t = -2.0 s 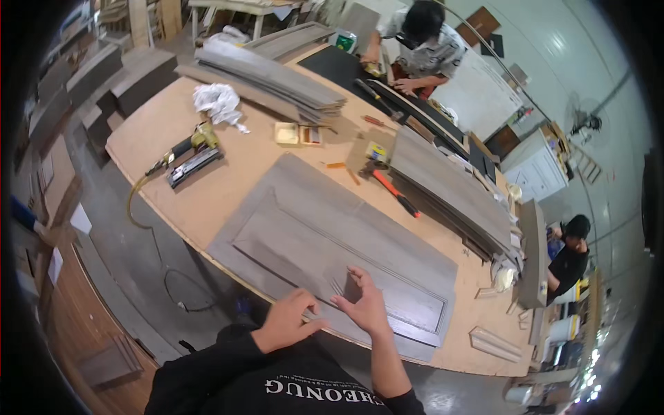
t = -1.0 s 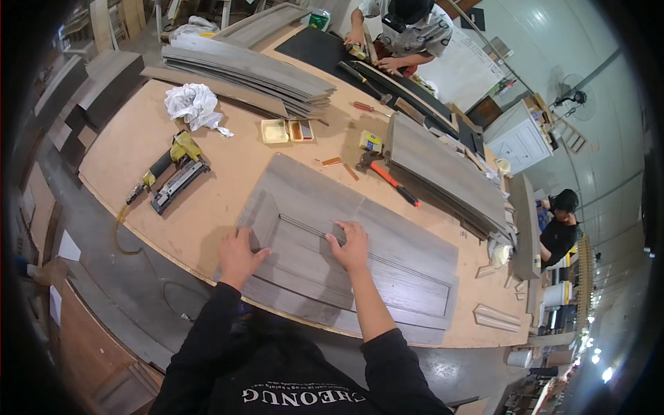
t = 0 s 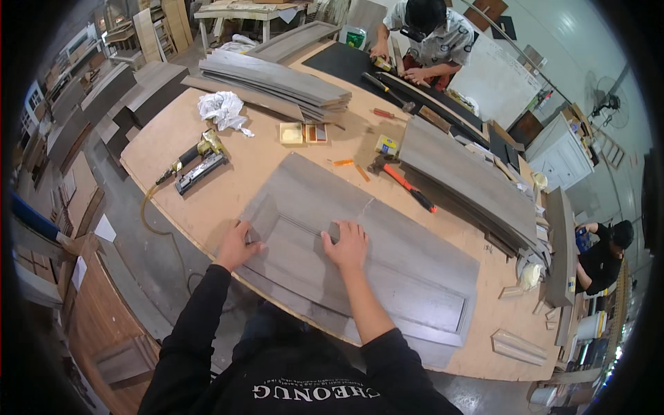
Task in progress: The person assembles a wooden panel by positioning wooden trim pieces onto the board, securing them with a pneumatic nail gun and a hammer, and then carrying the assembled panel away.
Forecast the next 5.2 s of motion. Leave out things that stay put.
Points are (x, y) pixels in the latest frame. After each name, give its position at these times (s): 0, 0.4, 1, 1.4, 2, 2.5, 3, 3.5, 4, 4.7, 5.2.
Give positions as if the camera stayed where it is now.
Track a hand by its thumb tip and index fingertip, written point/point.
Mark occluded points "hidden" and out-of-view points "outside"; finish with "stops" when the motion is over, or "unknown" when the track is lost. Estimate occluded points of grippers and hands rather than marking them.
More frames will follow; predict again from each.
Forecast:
grey wooden panel with trim frame: (358, 272) (363, 271) (357, 285) (352, 277) (350, 271) (350, 273) (352, 272) (350, 270) (347, 275) (362, 287) (358, 284)
yellow pneumatic nail gun: (200, 159) (200, 159) (200, 159) (200, 159) (200, 159) (200, 159) (200, 159) (200, 159) (200, 159) (207, 157) (166, 236)
left hand: (262, 247)/(249, 232) (263, 252)/(250, 235) (249, 286)/(248, 270) (257, 296)/(253, 277) (260, 298)/(255, 276) (258, 296)/(254, 274) (258, 297)/(252, 280) (257, 297)/(252, 279) (255, 297)/(249, 281) (201, 159)/(197, 149) (163, 256)/(165, 238)
right hand: (327, 234)/(337, 222) (326, 238)/(336, 225) (274, 288)/(279, 267) (279, 302)/(280, 279) (280, 304)/(283, 280) (278, 303)/(274, 281) (277, 301)/(272, 282) (277, 302)/(272, 283) (272, 299)/(262, 278) (261, 303)/(256, 283) (264, 299)/(260, 281)

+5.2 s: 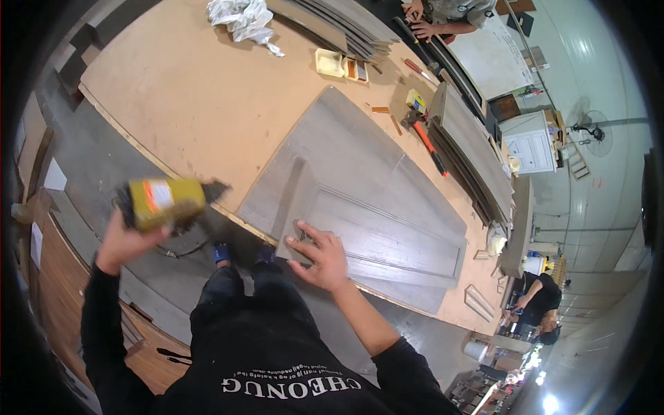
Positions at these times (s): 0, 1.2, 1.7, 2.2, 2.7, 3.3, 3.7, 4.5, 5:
grey wooden panel with trim frame: (379, 237) (373, 231) (373, 235) (372, 233) (386, 245) (377, 238) (381, 250) (391, 273) (391, 273)
yellow pneumatic nail gun: (168, 203) (231, 251) (231, 252) (229, 250) (217, 218) (196, 90) stops
left hand: (163, 231)/(159, 202) (231, 270)/(231, 251) (230, 273)/(229, 250) (230, 271)/(230, 250) (199, 228)/(199, 197) (290, 167)/(294, 151) (268, 240)/(264, 231) (304, 311)/(307, 295) (305, 314)/(309, 298)
right hand: (294, 261)/(291, 241) (300, 265)/(296, 243) (299, 265)/(296, 243) (298, 264)/(294, 242) (300, 262)/(299, 243) (384, 263)/(399, 271) (396, 265)/(413, 268) (319, 324)/(336, 306) (321, 321)/(337, 303)

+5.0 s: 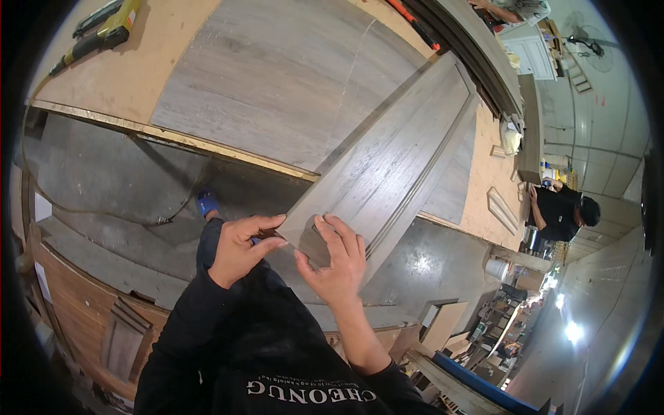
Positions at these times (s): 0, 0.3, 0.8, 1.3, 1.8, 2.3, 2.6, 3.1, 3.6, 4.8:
grey wooden panel with trim frame: (392, 166) (390, 157) (402, 155) (407, 149) (402, 151) (403, 149) (403, 150) (406, 153) (400, 182) (367, 137)
yellow pneumatic nail gun: (110, 26) (110, 26) (112, 21) (137, 144) (226, 188) (228, 192) (229, 193) (150, 152) (130, 27) (108, 35)
left hand: (281, 244)/(282, 219) (274, 236)/(275, 213) (104, 50)/(110, 21) (114, 175)/(133, 125) (215, 212)/(228, 186) (216, 216)/(231, 190) (218, 216)/(232, 193) (141, 181)/(143, 139) (119, 52)/(134, 17) (224, 111)/(212, 91)
right hand: (305, 250)/(320, 220) (299, 246)/(313, 214) (312, 252)/(323, 225) (308, 252)/(320, 222) (304, 251)/(317, 222) (305, 253)/(317, 224) (305, 252)/(318, 224) (301, 272)/(324, 264) (319, 287)/(309, 286) (452, 217)/(460, 207)

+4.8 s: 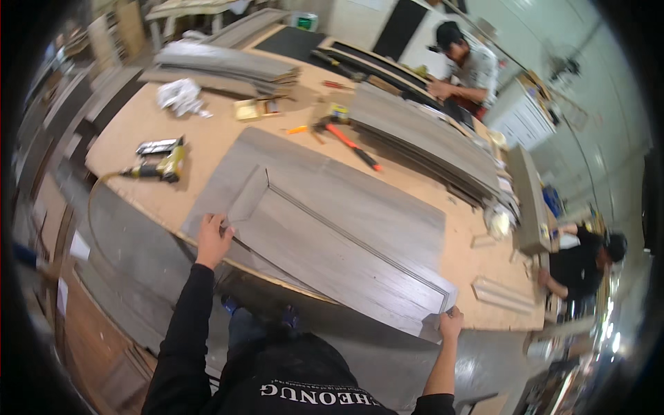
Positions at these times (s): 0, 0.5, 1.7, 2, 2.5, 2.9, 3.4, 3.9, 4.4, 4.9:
grey wooden panel with trim frame: (337, 254) (330, 254) (323, 251) (296, 247) (285, 231) (284, 228) (286, 230) (283, 233) (328, 250) (327, 254)
left hand: (230, 231)/(224, 217) (201, 281)/(195, 259) (210, 274)/(205, 257) (224, 277)/(215, 260) (231, 274)/(217, 247) (231, 276)/(219, 249) (232, 275)/(221, 254) (231, 282)/(221, 258) unknown
right hand: (443, 315)/(453, 305) (257, 284)/(261, 244) (223, 279)/(220, 255) (238, 277)/(225, 251) (244, 275)/(228, 249) (246, 275)/(227, 251) (247, 275)/(228, 250) (246, 278)/(226, 254) (230, 278)/(225, 255) (210, 283)/(210, 267)

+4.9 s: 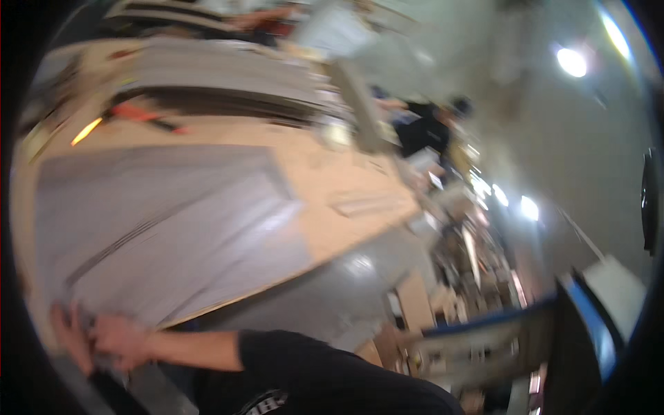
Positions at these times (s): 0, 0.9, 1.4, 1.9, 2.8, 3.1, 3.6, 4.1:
grey wooden panel with trim frame: (182, 259) (125, 282) (119, 285) (191, 230) (200, 222) (205, 221) (164, 255) (141, 262)
left hand: (72, 306)/(56, 297) (126, 362)/(104, 345) (124, 359)/(103, 346) (100, 348)/(87, 335) (92, 327)/(83, 324) (98, 329)/(87, 323) (70, 336)/(63, 328) unknown
right hand: (120, 367)/(106, 351) (133, 343)/(105, 333) (132, 344)/(104, 336) (100, 342)/(91, 332) (93, 330)/(85, 316) (95, 330)/(87, 317) (125, 342)/(103, 326) (125, 339)/(101, 322)

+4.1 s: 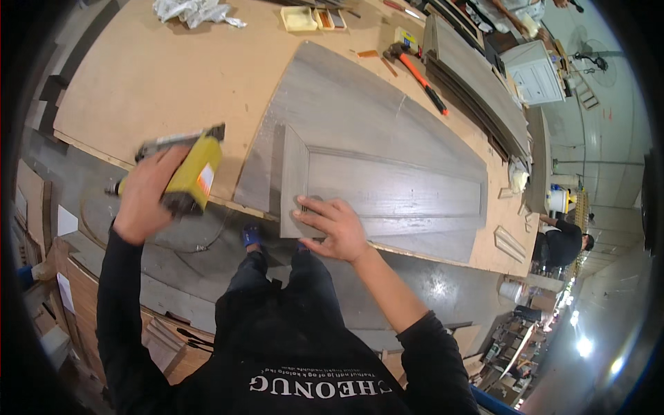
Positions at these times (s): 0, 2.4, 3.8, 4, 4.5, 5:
grey wooden panel with trim frame: (389, 192) (427, 192) (430, 206) (426, 203) (436, 219) (429, 230)
yellow pneumatic nail gun: (189, 171) hidden hidden hidden (247, 122) (247, 122)
left hand: (187, 193)/(186, 151) (257, 104)/(265, 84) (314, 258)/(315, 248) (324, 271)/(324, 259) (361, 284)/(360, 272) (354, 301)/(360, 289)
right hand: (308, 238)/(298, 214) (337, 213)/(363, 196) (409, 253)/(421, 243) (406, 248)/(417, 237) (411, 270)/(430, 252) (371, 306)/(385, 287)

